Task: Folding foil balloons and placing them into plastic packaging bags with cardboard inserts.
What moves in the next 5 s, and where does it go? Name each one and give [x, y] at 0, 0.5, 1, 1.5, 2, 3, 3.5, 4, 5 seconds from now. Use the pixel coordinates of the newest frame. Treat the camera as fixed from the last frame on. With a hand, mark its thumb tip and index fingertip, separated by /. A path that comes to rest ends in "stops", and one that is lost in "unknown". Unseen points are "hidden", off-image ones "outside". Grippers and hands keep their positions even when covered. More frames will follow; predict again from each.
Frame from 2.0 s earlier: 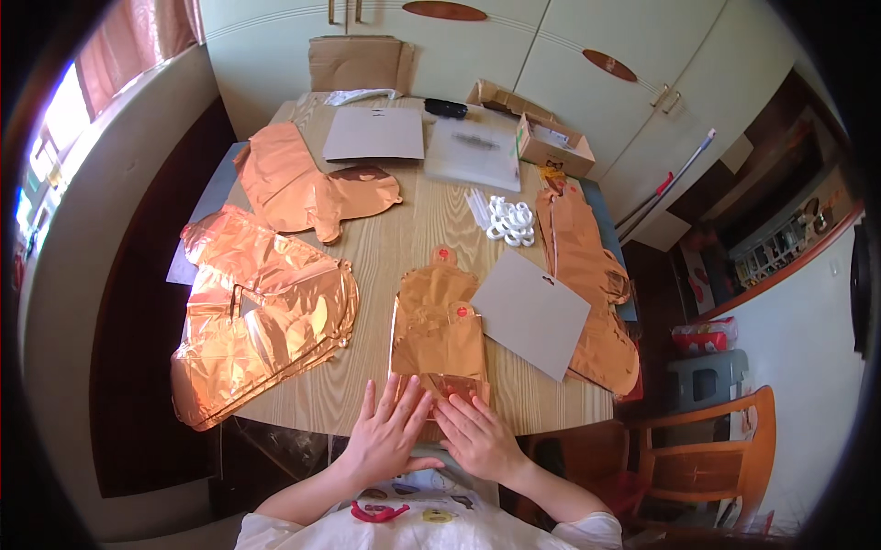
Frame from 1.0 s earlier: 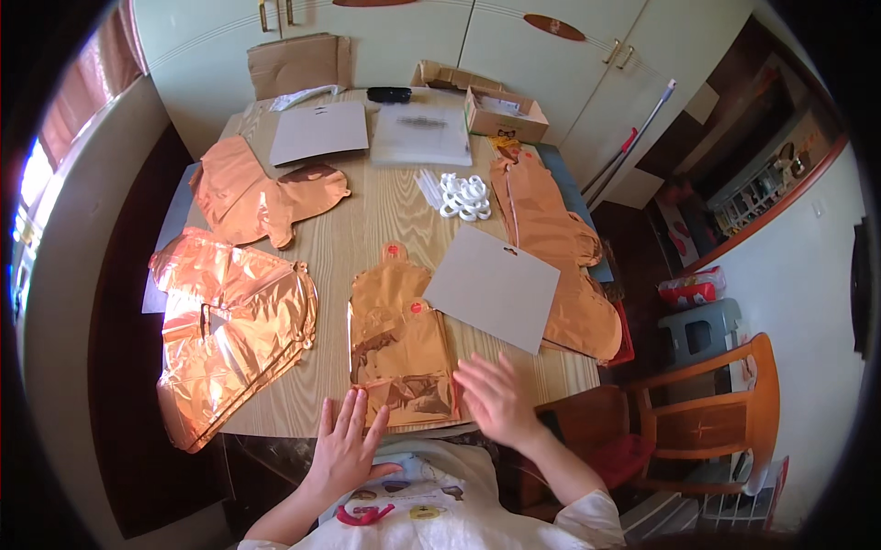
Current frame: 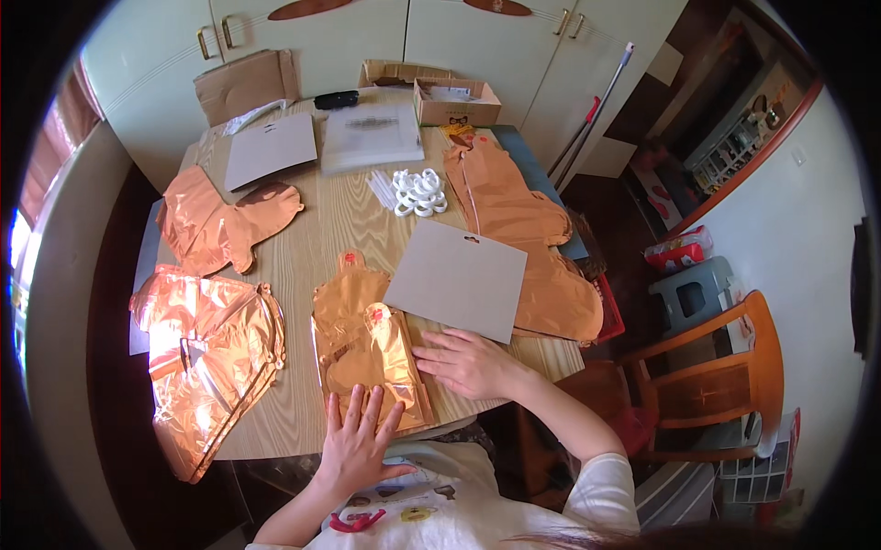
left hand: [414, 468]/[400, 403] [413, 471]/[398, 404] [414, 469]/[397, 403] [411, 471]/[397, 401] [412, 469]/[398, 403] [415, 466]/[399, 402] [412, 464]/[392, 400] [347, 422]/[309, 370] [353, 397]/[360, 371]
right hand: [439, 379]/[421, 364] [446, 400]/[429, 382] [458, 420]/[440, 409] [447, 424]/[433, 413] [443, 407]/[427, 386] [427, 395]/[429, 372] [420, 425]/[428, 383] [410, 378]/[408, 345] [442, 353]/[432, 338]

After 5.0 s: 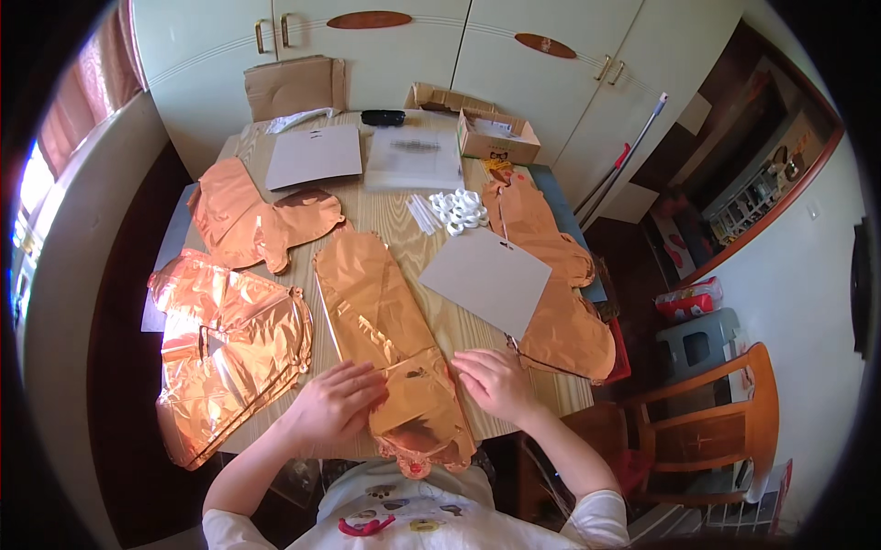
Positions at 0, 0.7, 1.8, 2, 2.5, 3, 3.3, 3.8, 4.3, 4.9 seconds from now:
left hand: [374, 409]/[384, 384] [405, 417]/[408, 360] [423, 343]/[403, 274] [418, 331]/[394, 256] [422, 328]/[393, 251] [422, 328]/[394, 250] [420, 329]/[393, 251] [425, 336]/[403, 259] [433, 348]/[408, 273] [451, 369]/[437, 294]
right hand: [463, 377]/[455, 362] [431, 408]/[430, 379] [431, 408]/[430, 379] [430, 408]/[429, 380] [457, 365]/[434, 354] [473, 386]/[448, 375] [454, 403]/[448, 374] [452, 405]/[444, 382] [452, 405]/[445, 385] [453, 405]/[450, 388]

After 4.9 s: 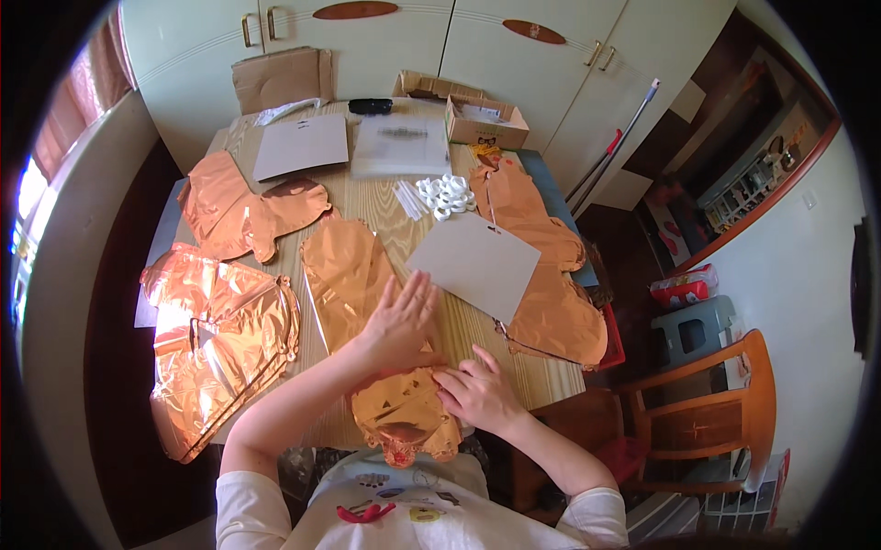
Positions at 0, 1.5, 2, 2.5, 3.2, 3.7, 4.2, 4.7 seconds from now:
folded copper foil balloon: [379, 341] [379, 337] [379, 341] [391, 381] [391, 381] [391, 381] [391, 381] [384, 372]
grey cardboard insert: [475, 265] [475, 265] [479, 258] [407, 303] [386, 321] [390, 316] [377, 307] [377, 312]
small white ribbon roll: hidden hidden hidden [328, 274] [409, 239] [456, 220] stops
left hand: [441, 356]/[426, 280] [372, 265]/[361, 221] [358, 382]/[342, 328] [336, 314]/[329, 285] [305, 279]/[303, 276] [441, 229]/[437, 212] [357, 358]/[371, 331] [354, 359]/[372, 339]
right hand: [443, 392]/[439, 375] [443, 393]/[437, 375] [483, 298]/[481, 285] [442, 350]/[436, 337] [419, 368]/[409, 356] [429, 362]/[414, 348] [432, 364]/[416, 338] [447, 434]/[423, 418]

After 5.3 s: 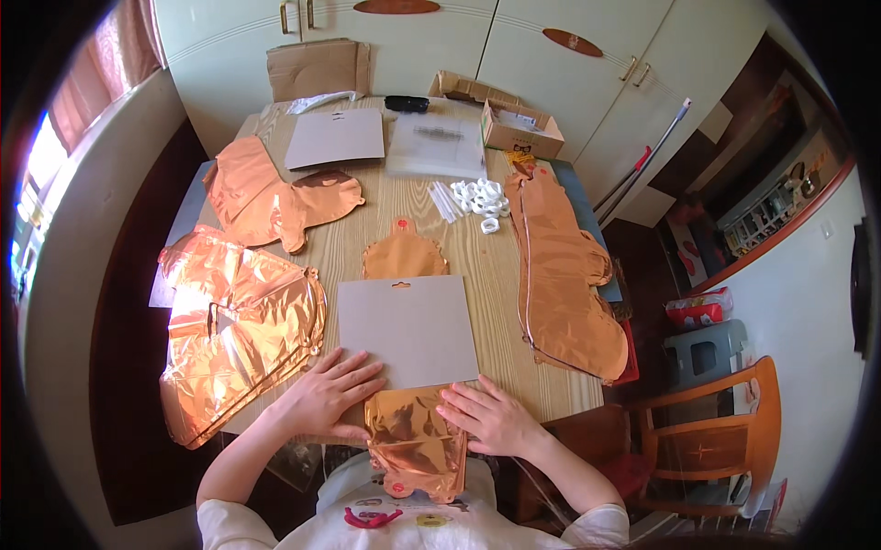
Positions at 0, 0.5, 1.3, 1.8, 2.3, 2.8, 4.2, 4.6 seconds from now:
folded copper foil balloon: [413, 396] [412, 398] [408, 317] [408, 315] [407, 316] [404, 314] [406, 312] [401, 330]
grey cardboard insert: [406, 330] [405, 331] [404, 329] [404, 329] [404, 329] [404, 329] [404, 329] [403, 350]
left hand: [372, 439]/[381, 377] [366, 454]/[381, 378] [373, 374]/[365, 369] [373, 363]/[360, 358] [369, 345]/[356, 346] [432, 440]/[420, 382] unknown
right hand: [465, 444]/[441, 408] [455, 415]/[447, 398] [452, 356]/[462, 353] [446, 349]/[462, 350] [449, 345]/[459, 341] [445, 349]/[447, 327] [432, 305]/[445, 276] [429, 313]/[441, 295]

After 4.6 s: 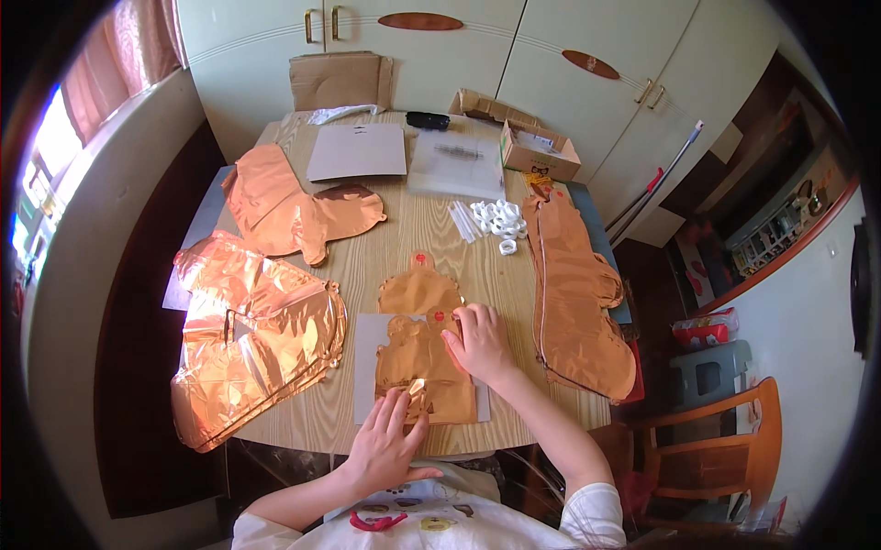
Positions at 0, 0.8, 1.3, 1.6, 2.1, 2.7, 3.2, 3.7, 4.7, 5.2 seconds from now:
folded copper foil balloon: [423, 348] [428, 352] [431, 354] [430, 354] [429, 354] [430, 357] [430, 351] [430, 347] [428, 334] [437, 319]
grey cardboard insert: [420, 366] [535, 318] [534, 333] [534, 333] [534, 333] [534, 333] [534, 333] [533, 334] [420, 433] [429, 414]
right hand: [446, 330]/[458, 313] [574, 264]/[584, 282] [424, 318]/[430, 310] [390, 315]/[402, 314] [385, 319]/[399, 311] [386, 325]/[406, 278] [462, 281]/[486, 252] [543, 304]/[556, 289] [438, 359]/[438, 336] [464, 341]/[465, 314]

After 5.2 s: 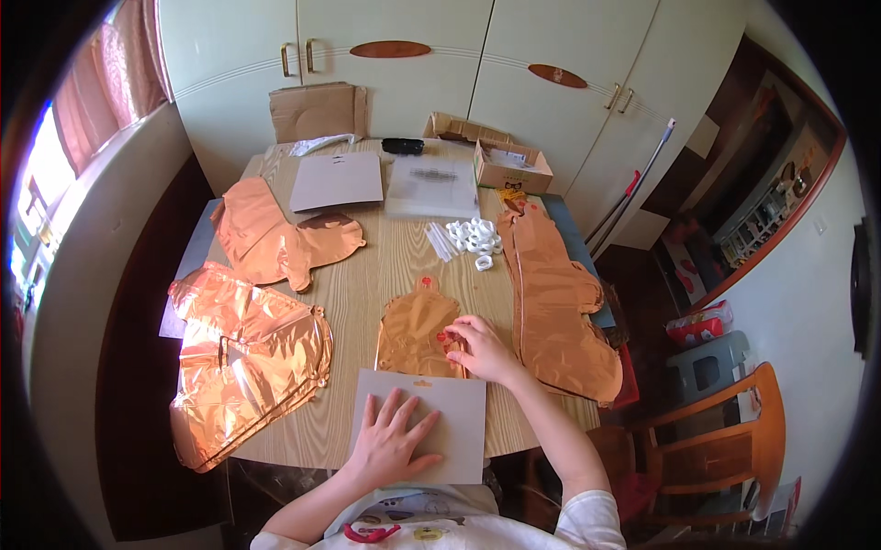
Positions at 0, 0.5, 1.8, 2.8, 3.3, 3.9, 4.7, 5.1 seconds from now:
folded copper foil balloon: [421, 337] [423, 329] [409, 341] [412, 381] [411, 348] [411, 354] [412, 414] [412, 415]
grey cardboard insert: [416, 427] [424, 408] [419, 423] stops
right hand: [448, 356]/[448, 330] [449, 359]/[452, 314] [434, 344]/[434, 330] [445, 387]/[443, 374] [445, 376]/[461, 372] [453, 383]/[451, 375] [453, 397]/[448, 392] [453, 410]/[454, 399]

